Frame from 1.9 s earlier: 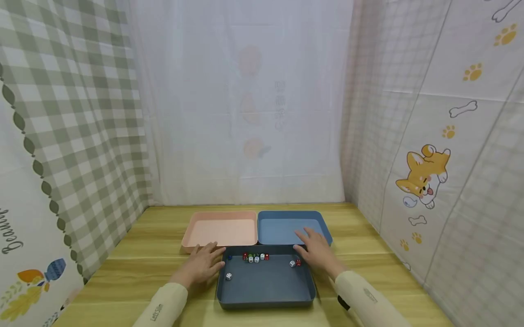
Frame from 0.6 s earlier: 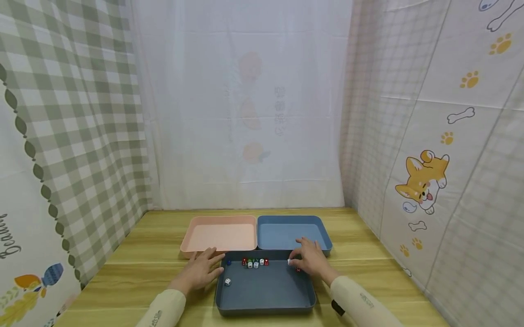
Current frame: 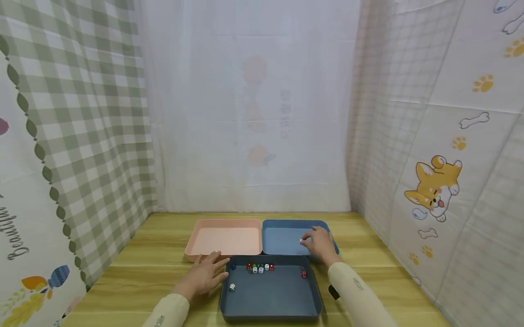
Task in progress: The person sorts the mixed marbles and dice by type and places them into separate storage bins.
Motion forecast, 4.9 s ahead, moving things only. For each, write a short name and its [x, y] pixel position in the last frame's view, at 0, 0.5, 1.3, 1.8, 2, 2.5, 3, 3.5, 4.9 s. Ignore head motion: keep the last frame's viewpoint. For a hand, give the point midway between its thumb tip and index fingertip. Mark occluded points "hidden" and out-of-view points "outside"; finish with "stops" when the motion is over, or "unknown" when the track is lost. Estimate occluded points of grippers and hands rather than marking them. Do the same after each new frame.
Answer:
white die: [300, 241] [297, 244] [292, 248] stops
red die: [304, 273] [304, 273] [304, 273] [304, 273] [304, 273] [304, 273] [303, 274] [303, 274] [305, 242]
right hand: [307, 244] [304, 248] [310, 245] [307, 249] [306, 253] [307, 270] [309, 278] [309, 279] [310, 247]

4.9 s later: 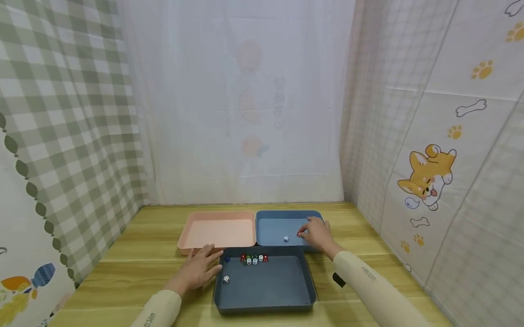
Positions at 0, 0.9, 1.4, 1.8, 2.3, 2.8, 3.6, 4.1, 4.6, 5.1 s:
right hand: [304, 238] [303, 237] [300, 228] [304, 229] [307, 230] [299, 228] [265, 231] [250, 244] [239, 262] [232, 278]

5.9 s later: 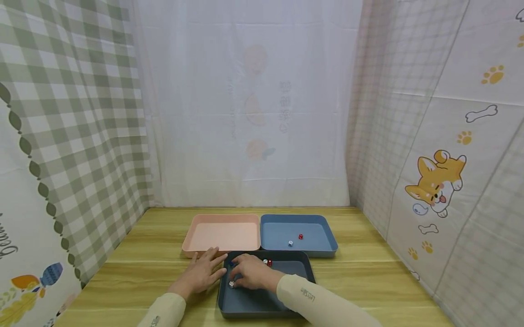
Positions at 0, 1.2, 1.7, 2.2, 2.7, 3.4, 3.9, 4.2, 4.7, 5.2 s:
white die: [232, 283] [252, 259] [273, 239] [295, 230] [308, 233] [305, 240] stops
right hand: [235, 287] [257, 265] [279, 244] [301, 235] [314, 237] [314, 236] [310, 231] [299, 228] [281, 238] [276, 251]

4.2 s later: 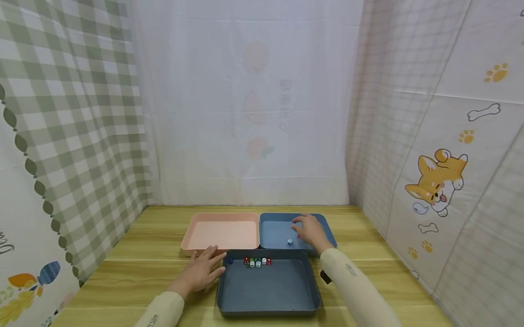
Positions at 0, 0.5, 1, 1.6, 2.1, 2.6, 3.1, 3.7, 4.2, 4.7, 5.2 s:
white die: [252, 263] [252, 263] [252, 263] [252, 263] [252, 263] [252, 263] [251, 263] [258, 243] [278, 228] [299, 224] [309, 232]
right hand: [298, 227] [280, 237] [275, 250] [260, 255] [257, 264] [257, 268] [256, 267] [263, 247] [283, 231] [306, 227] [317, 235]

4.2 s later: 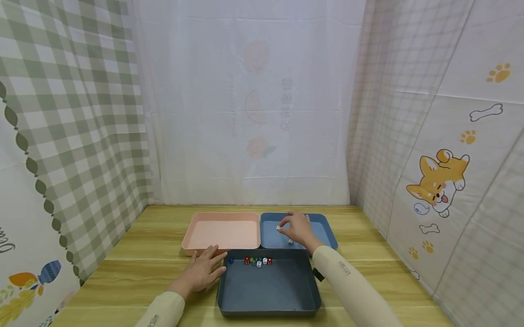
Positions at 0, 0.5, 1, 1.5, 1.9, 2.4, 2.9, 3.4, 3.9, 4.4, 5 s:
white die: [278, 228] [300, 224] [310, 232] [311, 238] stops
right hand: [284, 231] [306, 227] [318, 235] [320, 234] [318, 235] [311, 238] [305, 246] [308, 257] [312, 260] stops

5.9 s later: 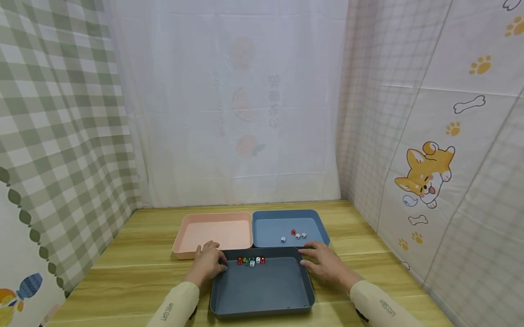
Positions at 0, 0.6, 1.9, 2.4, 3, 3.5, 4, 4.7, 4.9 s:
blue marble: [224, 262] [226, 246] [221, 226] stops
left hand: [229, 270] [230, 250] [222, 220] [223, 226] [235, 235] [243, 248] [249, 261] [250, 267] [251, 268]

